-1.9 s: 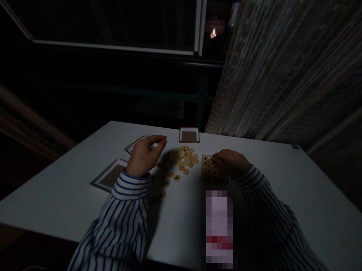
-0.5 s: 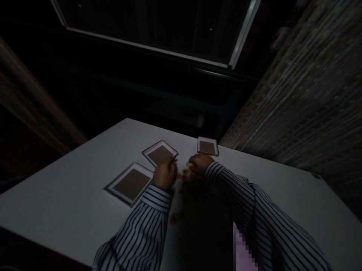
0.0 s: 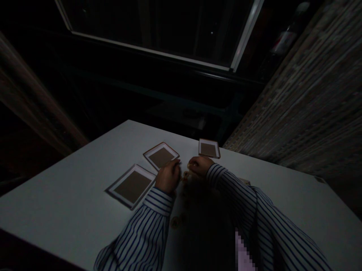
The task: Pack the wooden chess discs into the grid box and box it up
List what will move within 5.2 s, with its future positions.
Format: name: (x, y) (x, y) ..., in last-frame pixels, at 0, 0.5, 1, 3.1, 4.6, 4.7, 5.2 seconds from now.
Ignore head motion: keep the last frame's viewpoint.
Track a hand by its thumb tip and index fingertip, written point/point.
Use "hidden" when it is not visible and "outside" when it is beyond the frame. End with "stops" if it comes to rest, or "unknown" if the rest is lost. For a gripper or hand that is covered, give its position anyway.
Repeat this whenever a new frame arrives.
wooden disc with black character: (189, 164) (189, 162) (180, 164) hidden hidden hidden (181, 166)
wooden disc with red character: hidden hidden hidden (209, 161) (220, 164) (219, 165) (218, 167)
left hand: (178, 166)/(181, 161) (187, 167)/(186, 159) (182, 166)/(182, 162) (207, 165)/(206, 157) (201, 162)/(201, 158) (201, 163)/(201, 159) (206, 170)/(206, 167)
right hand: (189, 167)/(189, 165) (190, 159)/(188, 161) (193, 161)/(190, 162) (210, 158)/(207, 159) (223, 163)/(220, 163) (222, 164)/(219, 164) (220, 165)/(217, 165)

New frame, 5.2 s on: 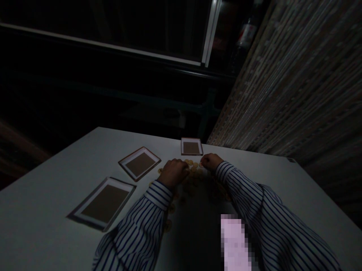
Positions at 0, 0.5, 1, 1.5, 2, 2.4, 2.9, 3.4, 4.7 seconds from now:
wooden disc with red character: hidden hidden hidden (178, 157) (172, 159) (170, 162) (171, 159) (172, 156) (196, 157)
left hand: (189, 171)/(189, 168) (189, 171)/(189, 170) (188, 166)/(190, 166) (178, 155)/(179, 158) (171, 155)/(172, 158) (169, 160)/(170, 161) (169, 161)/(169, 163) (171, 153)/(172, 154) (196, 154)/(193, 153)
right hand: (204, 163)/(201, 163) (204, 164)/(202, 162) (204, 159)/(202, 159) (199, 159)/(196, 159) (197, 160)/(194, 160) (195, 163)/(192, 164) (193, 166)/(190, 168) (194, 165)/(191, 165) (225, 163)/(220, 162)

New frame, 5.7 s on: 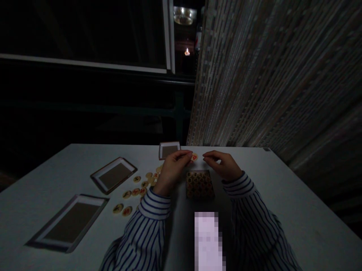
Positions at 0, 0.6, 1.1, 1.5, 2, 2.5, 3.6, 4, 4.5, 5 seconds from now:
wooden disc with red character: (194, 157) (197, 158) (198, 160) (197, 159) (196, 157) (197, 158) (197, 159) (197, 160) (197, 162) (199, 166)
left hand: (193, 154)/(193, 153) (196, 155)/(195, 155) (198, 157)/(196, 157) (196, 157)/(194, 156) (196, 156)/(194, 155) (197, 156)/(196, 156) (197, 158)/(196, 156) (197, 158)/(197, 156) (198, 161)/(198, 160) (193, 164)/(195, 161)
right hand: (205, 160)/(202, 157) (200, 159)/(198, 156) (201, 160)/(197, 159) (201, 158)/(199, 157) (199, 160)/(198, 156) (200, 160)/(199, 157) (201, 159)/(198, 158) (199, 163)/(196, 158) (197, 165)/(196, 160) (200, 171)/(198, 164)

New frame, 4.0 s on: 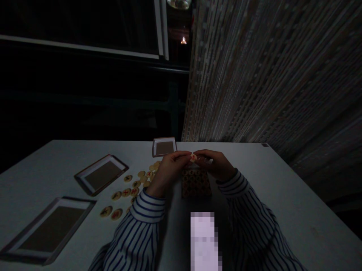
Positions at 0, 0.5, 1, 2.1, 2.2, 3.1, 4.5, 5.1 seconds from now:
left hand: (193, 157)/(193, 154) (194, 159)/(193, 158) (189, 162)/(190, 159) (184, 167)/(186, 166) (184, 167)/(186, 166) (184, 167)/(186, 166) (152, 155)/(154, 152) (136, 164)/(139, 161)
right hand: (195, 161)/(192, 156) (193, 164)/(191, 158) (196, 170)/(194, 161) (200, 176)/(200, 175) (200, 177)/(200, 176) (201, 176)/(201, 177) (205, 161)/(203, 163) (163, 172)/(164, 171)

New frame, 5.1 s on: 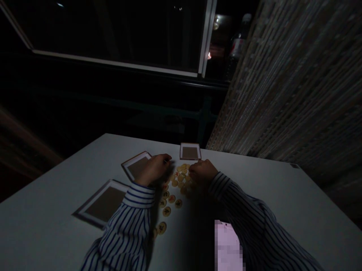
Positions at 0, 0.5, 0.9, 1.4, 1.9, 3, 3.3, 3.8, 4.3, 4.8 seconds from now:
wooden disc with black character: hidden hidden (183, 172) (180, 164) (172, 162) (168, 166) hidden hidden hidden hidden
left hand: (171, 162)/(172, 160) (171, 163)/(173, 161) (171, 163)/(174, 160) (176, 167)/(180, 164) (174, 164)/(175, 164) (167, 167)/(170, 166) (168, 164)/(172, 160) (177, 165)/(179, 159) (187, 166)/(190, 162) (188, 167)/(188, 164)
right hand: (191, 173)/(192, 173) (183, 178)/(185, 175) (184, 173)/(185, 172) (183, 166)/(181, 165) (180, 163)/(179, 164) (189, 174)/(192, 171) (189, 174)/(191, 171) (190, 165)/(189, 167) stops

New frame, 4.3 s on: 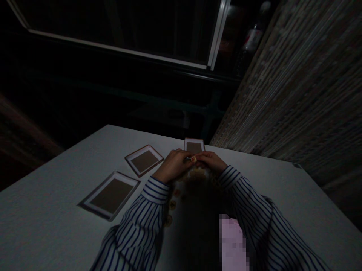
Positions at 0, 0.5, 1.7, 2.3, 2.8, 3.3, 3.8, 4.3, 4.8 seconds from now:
wooden disc with red character: (193, 159) (193, 160) (204, 165) (218, 169) (225, 168) (226, 167) (227, 164) (227, 164) (225, 166)
left hand: (194, 161)/(196, 157) (195, 161)/(195, 159) (204, 169)/(205, 165) (218, 173)/(219, 168) (225, 172)/(227, 165) (225, 171)/(225, 164) (227, 164)/(224, 162) (227, 163)/(225, 163) (227, 166)/(225, 165)
right hand: (195, 158)/(193, 158) (197, 158)/(195, 159) (223, 167)/(220, 165) (232, 167)/(228, 167) (230, 168)/(228, 167) (230, 168)/(229, 165) (232, 165)/(228, 161) (229, 168)/(225, 163) (225, 169)/(223, 164)

